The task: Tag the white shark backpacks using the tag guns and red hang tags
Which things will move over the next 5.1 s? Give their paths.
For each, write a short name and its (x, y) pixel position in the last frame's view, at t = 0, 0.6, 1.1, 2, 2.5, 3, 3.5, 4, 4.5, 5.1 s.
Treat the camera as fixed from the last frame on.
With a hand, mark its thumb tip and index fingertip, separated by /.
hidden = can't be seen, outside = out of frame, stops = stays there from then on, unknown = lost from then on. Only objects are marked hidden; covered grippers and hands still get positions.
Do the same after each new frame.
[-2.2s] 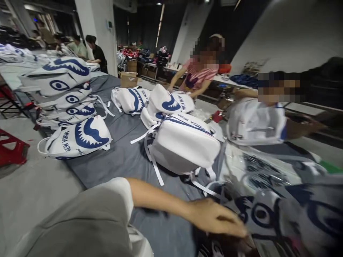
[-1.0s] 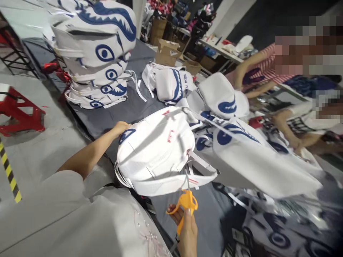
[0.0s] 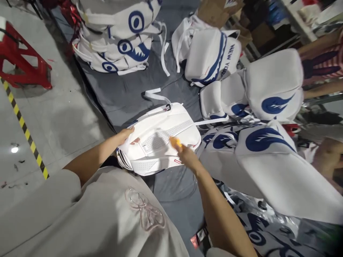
orange tool gun with metal nozzle: (176, 144) (170, 151) (181, 163) (202, 184) (159, 188) (140, 173) (148, 171) (146, 179) (132, 197) (127, 173)
white shark backpack: (160, 139) (164, 129) (167, 136) (177, 154) (173, 145) (171, 142) (176, 138) (174, 136) (173, 136) (184, 145)
left hand: (135, 128)/(138, 137) (147, 125)/(147, 121) (152, 161)/(157, 149) (159, 166)/(163, 156) (137, 126)/(137, 131) (144, 126)/(149, 134) (146, 124)/(151, 137) (146, 122)/(150, 136) (146, 124)/(151, 138) (132, 157)/(149, 151)

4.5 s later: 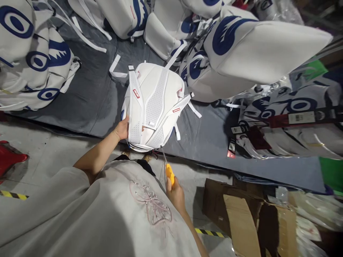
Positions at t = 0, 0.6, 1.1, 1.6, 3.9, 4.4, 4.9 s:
orange tool gun with metal nozzle: (169, 173) (151, 162) (161, 162) (172, 163) hidden (150, 139) (163, 136)
white shark backpack: (154, 106) (145, 104) hidden hidden (170, 101) (150, 92) (148, 90)
left hand: (127, 114)/(142, 121) (142, 149)/(150, 133) unknown
right hand: (166, 174)/(165, 175) (149, 168)/(154, 168) unknown

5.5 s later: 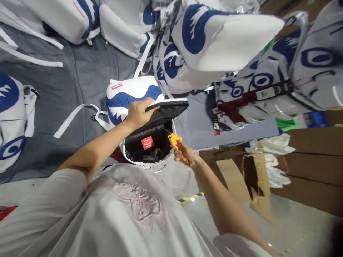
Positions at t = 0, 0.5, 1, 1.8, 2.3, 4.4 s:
orange tool gun with metal nozzle: (175, 141) hidden hidden (158, 116) (158, 132) (165, 122)
white shark backpack: (142, 118) (159, 109) (155, 106) (148, 104) (141, 112) (138, 115)
left hand: (159, 107)/(154, 109) (170, 117)/(167, 114) (159, 107)/(156, 102) (153, 101)/(148, 98) (133, 88)/(127, 85) (166, 164)/(165, 160)

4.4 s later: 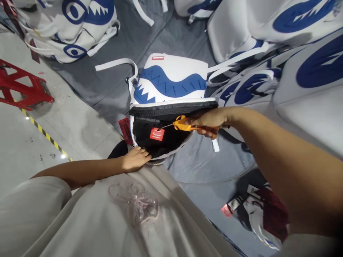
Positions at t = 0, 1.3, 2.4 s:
orange tool gun with metal nozzle: (183, 124) hidden (167, 142)
white shark backpack: (167, 101) (171, 95) (172, 87)
left hand: (146, 161)/(149, 159) (150, 93)/(143, 94) (148, 88)/(145, 88)

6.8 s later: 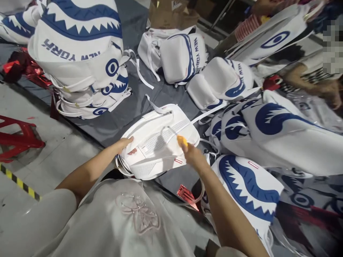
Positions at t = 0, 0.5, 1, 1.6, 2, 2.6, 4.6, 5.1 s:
orange tool gun with metal nozzle: (182, 141) (199, 145) (206, 194) (198, 193) (143, 182) (157, 179) (137, 207) hidden
white shark backpack: hidden (158, 140) (160, 140) (165, 144) (161, 143) (166, 140) (150, 127) (168, 153)
right hand: (176, 148)/(177, 153) (195, 147)/(196, 155) (212, 189)/(218, 209) (198, 199)/(195, 197) (144, 185)/(144, 182) (154, 183)/(157, 184) (136, 208)/(136, 202) unknown

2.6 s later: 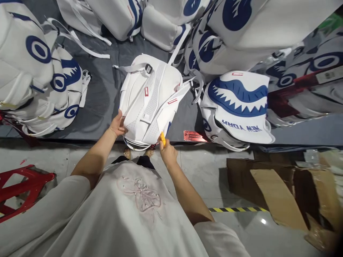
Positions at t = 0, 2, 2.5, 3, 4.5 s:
orange tool gun with metal nozzle: (163, 139) (158, 169) hidden hidden (164, 122)
white shark backpack: (150, 101) (127, 97) (152, 105) (154, 95) (151, 91)
left hand: (119, 110)/(134, 115) (125, 131)/(132, 119) (171, 114)/(173, 114) (163, 93)/(155, 95) (157, 79)/(150, 86)
right hand: (162, 143)/(165, 144) (157, 170)/(156, 167) unknown

